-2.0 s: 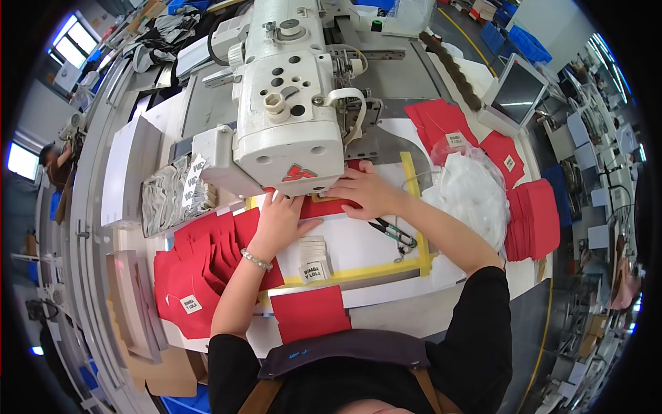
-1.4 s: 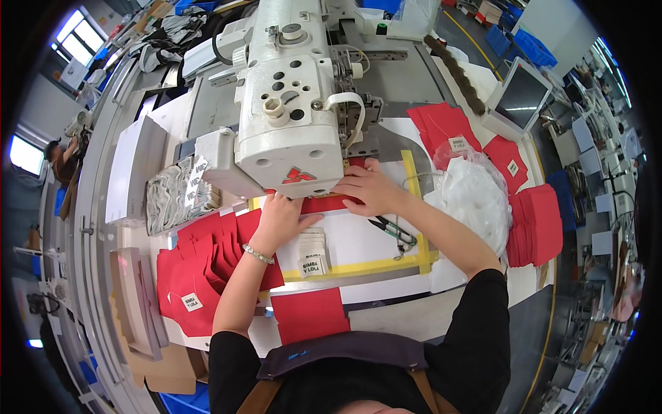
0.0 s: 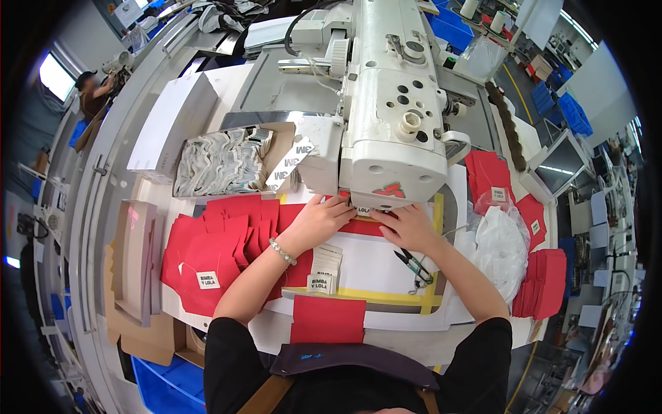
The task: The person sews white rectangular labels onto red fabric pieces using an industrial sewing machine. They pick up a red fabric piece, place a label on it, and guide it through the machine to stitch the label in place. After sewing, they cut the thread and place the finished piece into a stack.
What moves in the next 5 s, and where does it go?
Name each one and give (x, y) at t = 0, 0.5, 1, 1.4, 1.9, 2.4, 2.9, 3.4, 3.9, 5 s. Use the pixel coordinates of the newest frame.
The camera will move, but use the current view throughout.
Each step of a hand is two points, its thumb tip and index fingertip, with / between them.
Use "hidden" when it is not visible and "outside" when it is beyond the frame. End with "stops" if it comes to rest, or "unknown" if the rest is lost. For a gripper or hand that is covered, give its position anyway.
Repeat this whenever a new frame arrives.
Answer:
red fabric piece with white label: (360, 224) (365, 226) (362, 226) (362, 226) (363, 212) (363, 212) (374, 217) (375, 212) (377, 216) (313, 224)
black thread snips: (414, 266) (414, 266) (414, 266) (414, 266) (414, 266) (414, 266) (414, 266) (414, 266) (414, 266) (427, 262)
left hand: (344, 221)/(354, 211) (346, 220)/(362, 213) (342, 220)/(363, 213) (339, 220)/(361, 215) (335, 209)/(342, 204) (343, 207)/(353, 202) (345, 224)/(348, 209) (354, 231)/(352, 222) (344, 231)/(345, 229) (282, 262)/(286, 254)
right hand: (383, 228)/(374, 214) (383, 229)/(376, 214) (381, 228)/(375, 215) (385, 229)/(381, 219) (385, 213)/(392, 210) (383, 220)/(387, 211) (407, 237)/(406, 235) (404, 225)/(405, 224) (403, 242)/(401, 239) (431, 274)/(433, 264)

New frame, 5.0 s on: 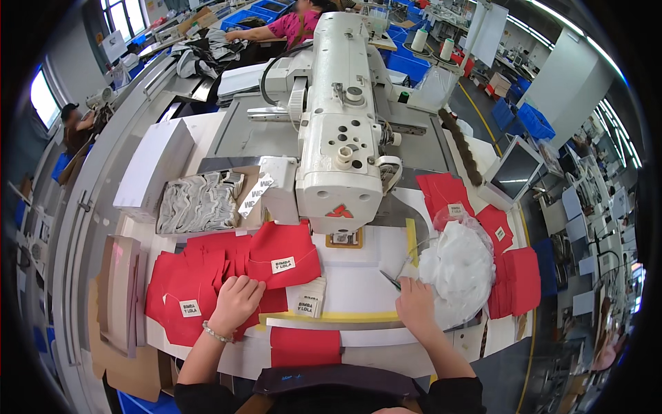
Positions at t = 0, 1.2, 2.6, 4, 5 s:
red fabric piece with white label: (283, 256) (279, 260) (285, 269) (272, 259) (272, 271)
black thread snips: (393, 280) (321, 254) (406, 282) stops
left hand: (258, 292)/(261, 284) (256, 303)/(263, 290) (265, 314)/(268, 306) (249, 280)/(250, 274) (142, 306)/(143, 291)
right hand: (401, 292)/(401, 283) (335, 260)/(327, 247) (335, 295)/(323, 276) (352, 300)/(347, 293) (378, 316)/(376, 310)

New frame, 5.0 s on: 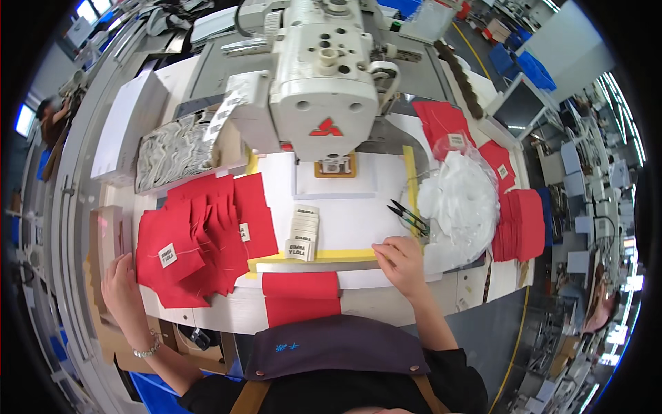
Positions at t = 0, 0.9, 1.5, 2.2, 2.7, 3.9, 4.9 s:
black thread snips: (409, 216) (424, 211) (432, 213) stops
thin white backing patch: hidden hidden (400, 214) (383, 215) (381, 215) (370, 233) (368, 209)
left hand: (129, 273)/(129, 256) (387, 234)/(390, 230) (380, 216)/(391, 197) (367, 210)/(370, 206) (364, 216)/(371, 205) (350, 231)/(363, 217) (341, 199)/(345, 196)
right hand: (378, 254)/(376, 248) (426, 227)/(429, 215) (398, 231)/(408, 210) (380, 220)/(382, 225) (379, 217)/(380, 222) (371, 232)/(368, 226) (380, 224)/(384, 194)

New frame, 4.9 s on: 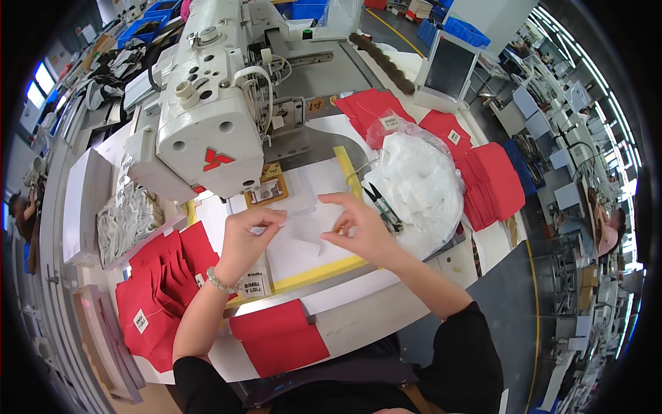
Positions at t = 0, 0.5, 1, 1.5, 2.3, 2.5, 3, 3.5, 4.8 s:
thin white backing patch: (304, 226) (279, 212) (271, 213) (271, 194) (264, 192) stops
red fabric piece: (279, 337) (279, 337) (279, 337) (279, 337) (279, 337) (284, 340) (285, 349) (290, 345) (320, 322)
left hand: (279, 224)/(282, 220) (275, 246)/(280, 221) (263, 243)/(267, 215) (283, 233)/(276, 198) (281, 270)/(283, 251) (282, 328)/(278, 319) (279, 327)/(278, 318) (301, 315)/(302, 305) (320, 294)/(323, 276)
right hand: (327, 237)/(321, 205) (297, 236)/(288, 221) (293, 235)/(282, 210) (294, 231)/(284, 208) (330, 278)/(323, 270) (330, 312)/(327, 305) (313, 326)/(309, 315) (331, 305)/(332, 298) (340, 291)/(341, 287)

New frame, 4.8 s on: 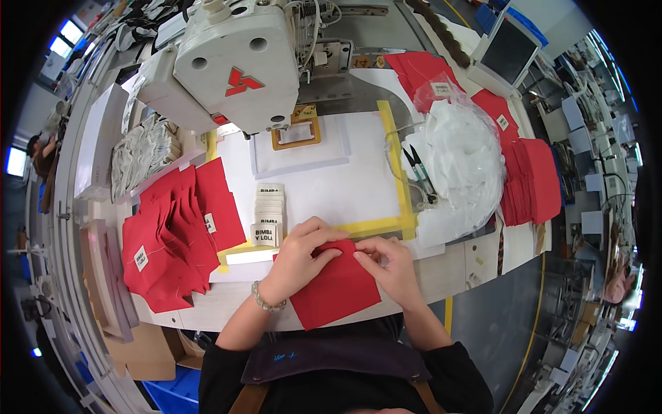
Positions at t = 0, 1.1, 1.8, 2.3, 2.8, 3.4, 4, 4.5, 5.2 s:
red fabric piece: (331, 285) (335, 284) (358, 191) (367, 143) (340, 129) (293, 142) (287, 147) (282, 146) (286, 142)
left hand: (337, 254)/(344, 235) (332, 256)/(332, 255) (349, 196)/(353, 171) (326, 184)/(337, 172) (302, 175)/(312, 161) (270, 179)/(266, 164) (270, 183)/(264, 172) (268, 185)/(264, 176) (264, 184)/(262, 176)
right hand: (358, 255)/(360, 250) (361, 250)/(360, 250) (384, 211)/(383, 165) (389, 170)/(397, 134) (369, 151)/(379, 107) (338, 170)/(330, 155) (353, 162)/(340, 150) (358, 163)/(344, 159) (351, 173)/(341, 163)

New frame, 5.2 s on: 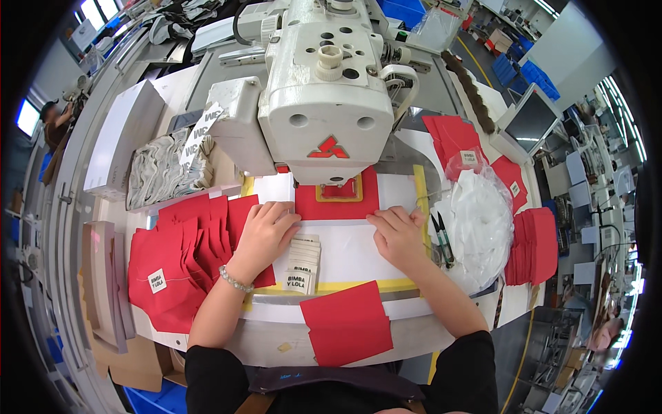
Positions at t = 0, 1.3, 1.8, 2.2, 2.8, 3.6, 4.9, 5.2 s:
white BIMBA Y LOLA label: (297, 282) (294, 280) (304, 265) (329, 200) (335, 189) stops
left hand: (295, 228)/(295, 220) (283, 290)/(290, 275) (295, 278)/(296, 265) (320, 227)/(329, 205) (331, 232)/(332, 200) (336, 234)/(332, 193) (326, 225)/(311, 181) (326, 226)/(311, 181)
right hand: (378, 229)/(371, 219) (369, 240)/(364, 230) (321, 277)/(311, 265) (342, 214)/(336, 209) (344, 197)/(341, 193) (359, 212)/(353, 198) (351, 212)/(334, 195) (352, 212)/(336, 196)

